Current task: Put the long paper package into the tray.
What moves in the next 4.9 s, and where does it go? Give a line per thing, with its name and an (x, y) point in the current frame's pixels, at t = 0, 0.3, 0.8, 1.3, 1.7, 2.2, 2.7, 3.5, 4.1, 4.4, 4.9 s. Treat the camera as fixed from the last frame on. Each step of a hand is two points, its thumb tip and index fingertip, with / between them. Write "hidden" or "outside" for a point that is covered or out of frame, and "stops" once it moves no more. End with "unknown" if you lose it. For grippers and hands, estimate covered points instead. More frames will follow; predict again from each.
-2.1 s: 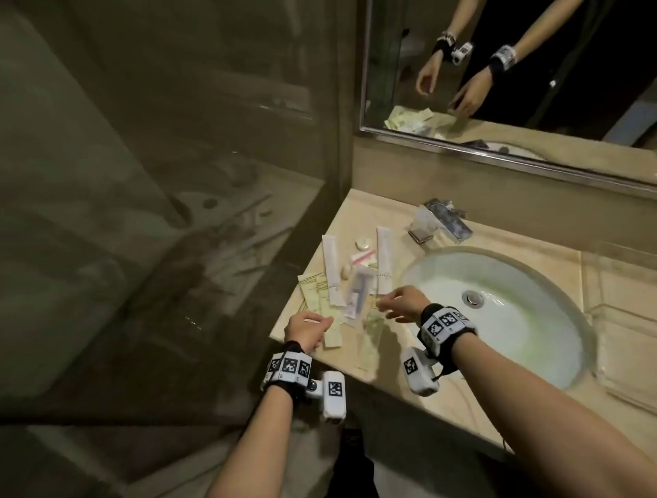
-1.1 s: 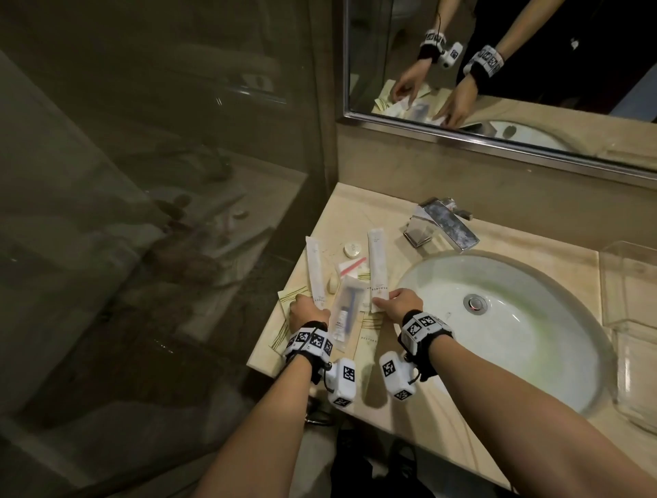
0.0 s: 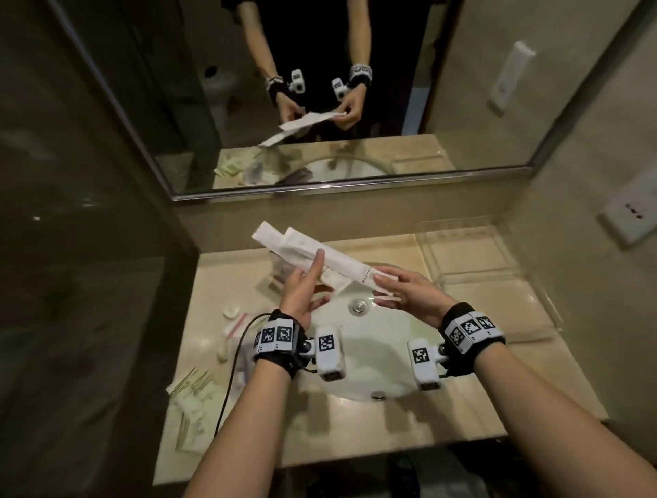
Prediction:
long white paper package: (285, 249) (357, 253) (446, 283) (449, 290) (435, 293) (435, 290) (462, 293) (493, 326) (489, 327) (487, 329) (492, 325)
long white paper package: (337, 262) (421, 268) (508, 296) (499, 303) (485, 320) (485, 324) (504, 320) hidden hidden hidden hidden
left hand: (322, 252)/(325, 262) (387, 256)/(382, 258) (482, 291)/(468, 293) (488, 303)/(475, 307) (459, 297)/(461, 308) (457, 299)/(465, 303) (467, 284)/(462, 285) (486, 328)/(484, 318) (483, 318)/(482, 313) (489, 324)/(482, 317) (483, 314)/(478, 306)
right hand: (376, 278)/(365, 271) (459, 281)/(450, 274) (513, 293)/(502, 301) (506, 303)/(502, 296) (502, 315)/(498, 313) (509, 318)/(499, 311) (504, 300)/(502, 296) (538, 317)/(530, 309) (533, 316)/(521, 304) (529, 314)/(520, 311) (526, 301)/(520, 300)

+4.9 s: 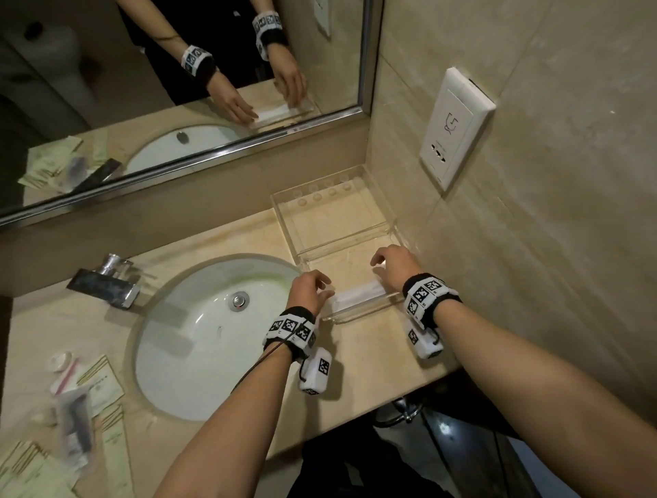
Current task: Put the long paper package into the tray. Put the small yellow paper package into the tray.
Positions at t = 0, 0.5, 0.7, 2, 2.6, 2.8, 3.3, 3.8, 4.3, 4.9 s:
small yellow paper package: (101, 385) (101, 385) (101, 385) (93, 378) (64, 385) (64, 392) (40, 380) (117, 295) (308, 247) (336, 266)
small yellow paper package: (11, 474) (11, 474) (11, 474) (11, 474) (13, 468) (12, 470) outside (81, 329) (244, 275) (282, 284)
left hand: (332, 293)/(328, 285) (199, 357)/(203, 354) (131, 421)/(134, 417) (68, 441)/(44, 437) (18, 467)/outside (2, 484)/outside outside (64, 346)/(49, 328) (229, 278)/(223, 270) (271, 289)/(260, 290)
right hand: (377, 266)/(374, 265) (230, 302)/(229, 301) (163, 351)/(164, 350) (85, 396)/(105, 379) (60, 387)/(72, 381) (57, 396)/(73, 385) (39, 377)/(48, 375) (128, 307)/(130, 290) (307, 259)/(323, 247) (343, 264)/(349, 260)

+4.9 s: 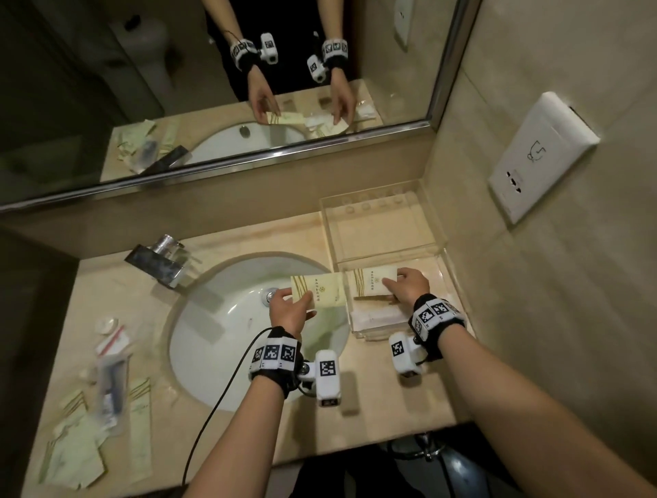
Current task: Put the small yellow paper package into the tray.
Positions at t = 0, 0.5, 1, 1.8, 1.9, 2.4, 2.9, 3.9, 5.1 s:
small yellow paper package: (376, 281) (368, 280) (368, 279) (371, 288) (371, 289) (372, 295) hidden hidden hidden
small yellow paper package: (318, 291) (317, 281) (323, 274) (327, 277) (327, 277) (342, 271) (377, 293) stops
left hand: (307, 295)/(296, 293) (306, 284)/(295, 281) (313, 274)/(304, 271) (318, 278)/(307, 272) (317, 278)/(308, 272) (332, 275)/(323, 268) (346, 283)/(353, 279) (327, 281)/(333, 279) (79, 456)/(51, 465)
right hand: (384, 280)/(390, 277) (380, 279)/(388, 276) (379, 276)/(391, 276) (383, 290)/(392, 284) (384, 292)/(395, 278) (375, 258)/(376, 260) (385, 283)/(395, 279) (378, 257)/(383, 257) (113, 427)/(137, 384)

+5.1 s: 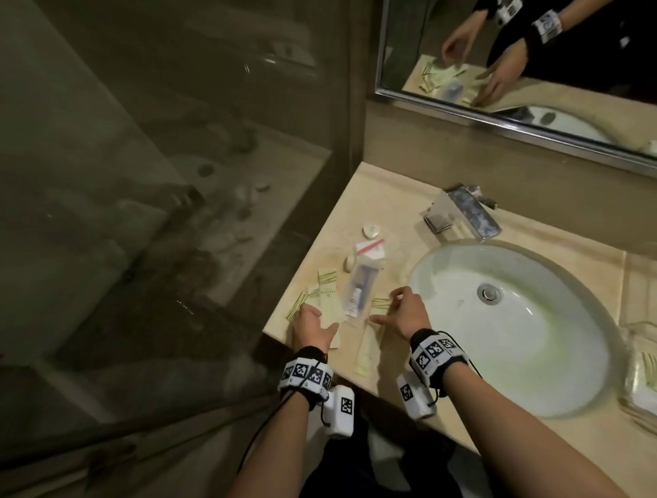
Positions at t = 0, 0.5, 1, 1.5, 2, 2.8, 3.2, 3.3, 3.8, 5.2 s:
long yellow paper package: (330, 305) (332, 301) (323, 297) (327, 292) (357, 289) (576, 303) outside outside (637, 320) outside
long yellow paper package: (372, 337) (372, 337) (372, 334) (372, 336) (387, 323) (606, 333) outside outside outside outside
left hand: (341, 326)/(322, 318) (333, 323)/(326, 314) (325, 311)/(317, 305) (330, 308)/(320, 300) (359, 304)/(357, 292) (601, 325)/(589, 318) outside outside outside/(656, 336) outside
right hand: (369, 323)/(391, 300) (366, 327)/(388, 299) (366, 326)/(385, 297) (370, 326)/(387, 297) (413, 290)/(415, 291) outside outside outside outside outside

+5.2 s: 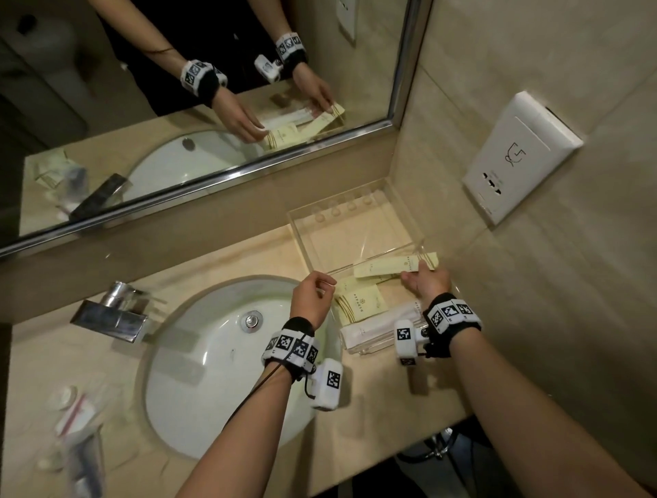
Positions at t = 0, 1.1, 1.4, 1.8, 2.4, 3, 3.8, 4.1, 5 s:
long yellow paper package: (395, 265) (368, 277) (374, 267) (361, 254) (378, 268) (369, 276) stops
left hand: (328, 287)/(335, 284) (333, 305)/(347, 295) (344, 274)/(345, 262) (362, 246)/(356, 244) (355, 297)/(357, 287) (336, 301)/(344, 297) (349, 301)/(355, 299) (347, 301)/(354, 298) outside
right hand: (413, 264)/(414, 271) (385, 267)/(398, 266) (402, 253)/(408, 248) (377, 230)/(381, 222) (405, 262)/(405, 266) (396, 266)/(403, 263) (393, 275)/(398, 270) (394, 271)/(400, 267) (118, 435)/(124, 432)

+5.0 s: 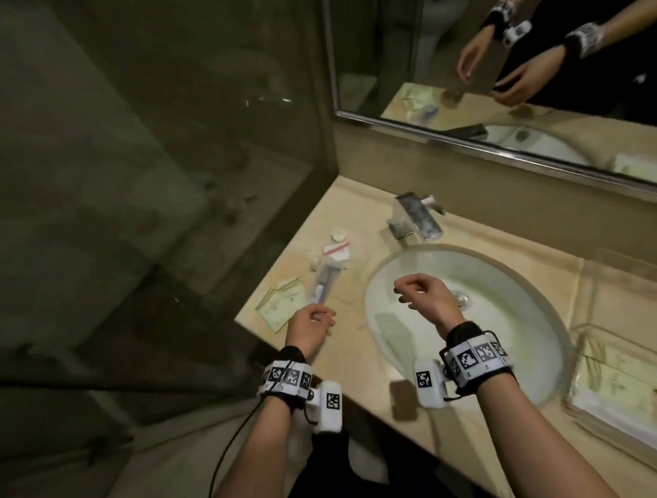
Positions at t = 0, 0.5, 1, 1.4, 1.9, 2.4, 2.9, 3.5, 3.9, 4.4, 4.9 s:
small yellow paper package: (288, 301) (279, 292) (281, 288) (303, 246) (488, 255) outside (629, 389) (635, 399) hidden hidden hidden
small yellow paper package: (274, 313) (274, 313) (273, 311) (270, 263) (422, 249) (567, 313) (575, 336) (618, 364) (619, 383) stops
left hand: (329, 315)/(335, 315) (276, 316)/(263, 295) (269, 308)/(259, 292) (258, 260)/(255, 256) (407, 248)/(402, 237) (557, 312)/(554, 299) (565, 333)/(559, 322) (608, 358)/(594, 344) (608, 366)/(618, 366) (598, 380)/(624, 381) (599, 386)/(623, 384)
right hand: (399, 285)/(397, 287) (290, 299)/(292, 278) (286, 301)/(286, 275) (308, 242)/(317, 238) (493, 273)/(507, 264) outside (652, 394)/outside outside (652, 395)/outside (634, 389)/outside (651, 393)/(656, 399)

